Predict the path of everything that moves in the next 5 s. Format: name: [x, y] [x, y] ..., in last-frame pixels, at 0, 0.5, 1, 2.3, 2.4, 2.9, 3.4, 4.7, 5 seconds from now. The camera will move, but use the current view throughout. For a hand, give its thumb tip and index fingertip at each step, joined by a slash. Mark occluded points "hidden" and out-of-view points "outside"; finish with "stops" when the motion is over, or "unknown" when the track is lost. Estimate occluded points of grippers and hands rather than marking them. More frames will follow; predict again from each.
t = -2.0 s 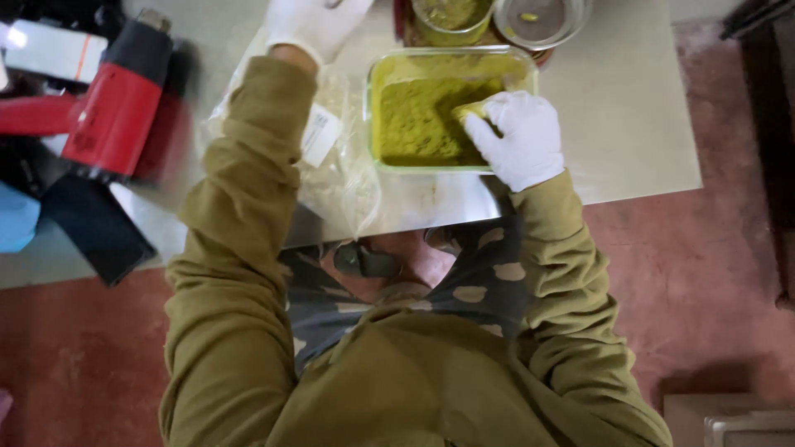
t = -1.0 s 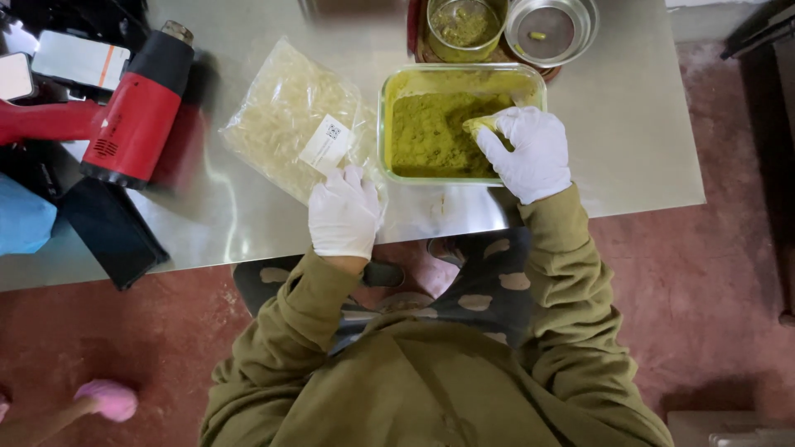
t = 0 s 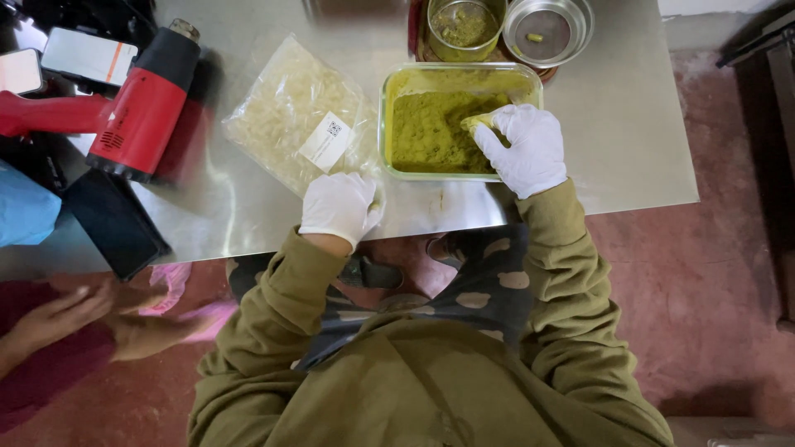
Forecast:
left hand: [373, 200]/[362, 194] [376, 196]/[367, 195] [386, 200]/[367, 194] [439, 126]/[436, 112] [441, 127]/[438, 112] [446, 120]/[446, 102] [447, 117]/[444, 100] [439, 111]/[443, 102] [433, 113]/[436, 107]
right hand: [475, 131]/[479, 133] [475, 130]/[479, 133] [474, 131]/[480, 136] [442, 120]/[446, 116] [443, 121]/[447, 114] [455, 115]/[458, 111] [452, 112]/[452, 108] [465, 99]/[466, 105] [470, 110]/[479, 114]

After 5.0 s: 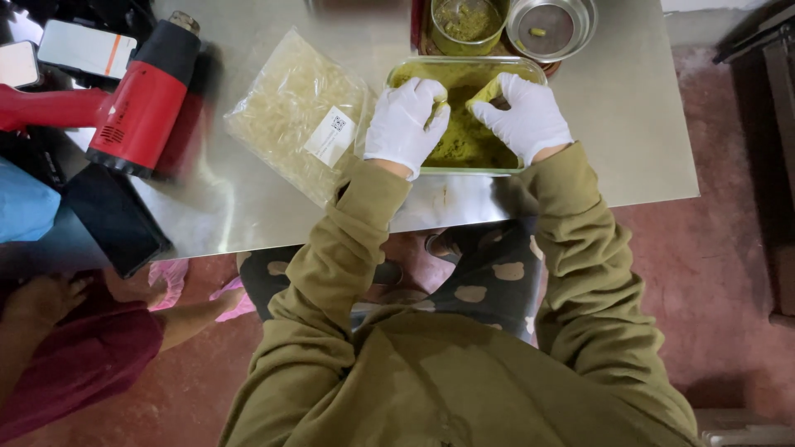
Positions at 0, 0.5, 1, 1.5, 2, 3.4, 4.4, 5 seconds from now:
right hand: [474, 104]/[484, 108] [469, 127]/[486, 126] [463, 132]/[483, 132] [467, 135]/[476, 125] [461, 129]/[475, 120] [453, 134]/[466, 123] [467, 145]/[475, 138] [444, 151]/[457, 140]

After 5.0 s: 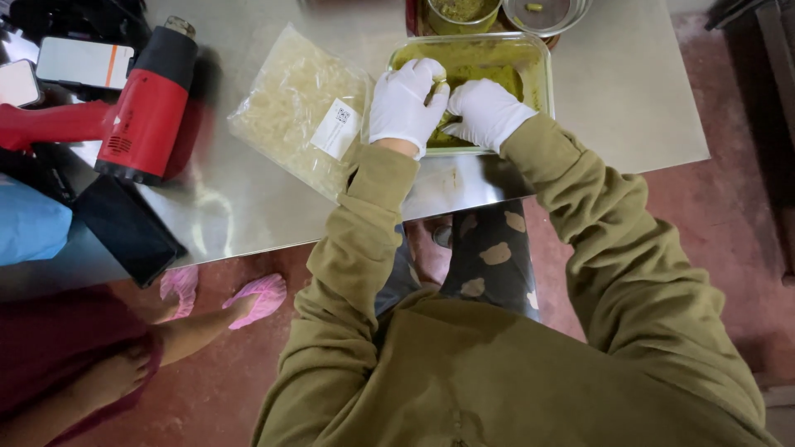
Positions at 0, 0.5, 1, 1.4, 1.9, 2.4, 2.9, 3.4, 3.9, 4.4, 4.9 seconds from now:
small two-piece capsule: hidden hidden hidden [443, 76] [453, 73] stops
left hand: [441, 86]/[442, 79] [442, 86]/[439, 82] [441, 85]/[440, 81] [443, 80]/[445, 72] [451, 77]/[454, 67] stops
right hand: [445, 131]/[457, 119] [445, 127]/[454, 116] [445, 132]/[458, 117] [464, 88]/[467, 82] [475, 61]/[468, 61] [467, 68]/[465, 61] stops

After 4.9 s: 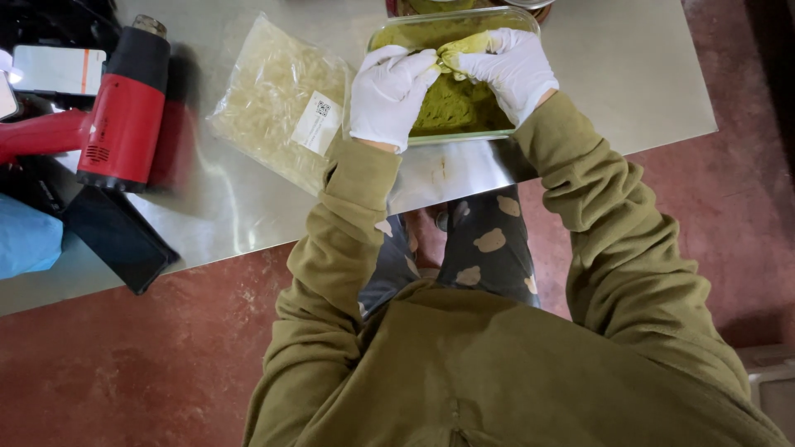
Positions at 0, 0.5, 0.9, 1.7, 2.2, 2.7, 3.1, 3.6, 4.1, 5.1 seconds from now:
small two-piece capsule: [439, 62] [435, 60] [437, 56] [451, 58] [447, 54] [451, 63] [453, 69] [454, 67] [451, 63] [449, 61]
left hand: [432, 74]/[433, 54] [427, 68]/[432, 60] [432, 63]/[431, 59] [441, 67]/[449, 33] [443, 61]/[442, 43] [454, 79]/[450, 44] [455, 89]/[451, 52] [454, 84]/[448, 54] [444, 76]/[447, 43] [442, 69]/[438, 51]
right hand: [446, 59]/[449, 48] [449, 48]/[444, 52] [446, 55]/[446, 50] [450, 62]/[448, 41] [451, 55]/[447, 40] [449, 65]/[441, 45] [447, 77]/[440, 45] [453, 74]/[439, 39] [452, 69]/[442, 47] [452, 57]/[453, 60]

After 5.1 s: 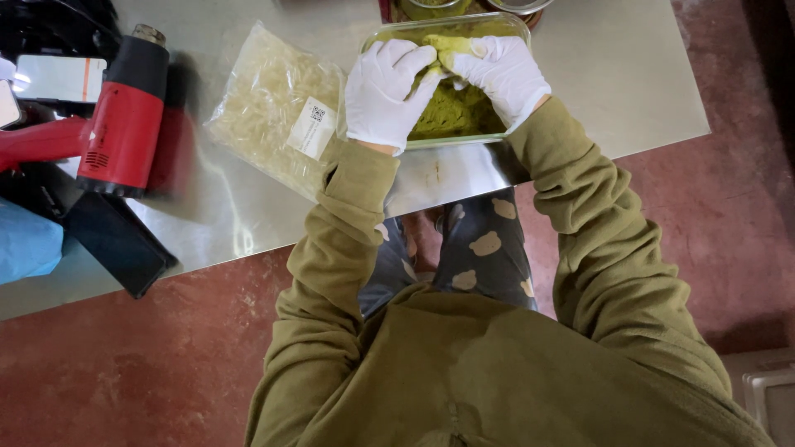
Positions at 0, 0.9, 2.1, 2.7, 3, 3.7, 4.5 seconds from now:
small two-piece capsule: [441, 63] [438, 50] [443, 48] [444, 50] [453, 51] [453, 58] [453, 62]
left hand: [434, 71]/[430, 54] [431, 62]/[428, 42] [441, 59]/[430, 41] [426, 54]/[433, 48] [440, 51]/[444, 47] [441, 64]/[443, 49] [438, 67]/[427, 52]
right hand: [443, 60]/[445, 63] [430, 66]/[435, 23] [433, 54]/[434, 18] [450, 60]/[439, 55] [460, 49]/[443, 56] [466, 54]/[442, 61] [470, 49]/[449, 57]

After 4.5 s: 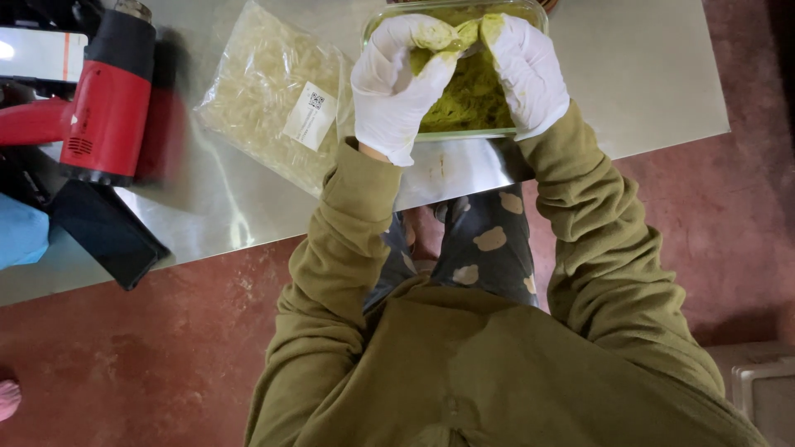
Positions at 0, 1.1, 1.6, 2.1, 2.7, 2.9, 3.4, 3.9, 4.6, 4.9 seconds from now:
small two-piece capsule: [465, 45] hidden hidden hidden hidden hidden hidden outside stops
clear empty capsule: hidden hidden hidden hidden hidden hidden hidden [350, 180] [430, 58] [424, 61]
right hand: [487, 32]/[463, 40] [415, 93]/[448, 93] [416, 101]/[442, 96] [426, 65]/[443, 73] [436, 51]/[443, 71] [451, 27]/[441, 55] [422, 77]/[444, 95] [426, 79]/[448, 89] [428, 93]/[446, 58] [427, 86]/[427, 52]

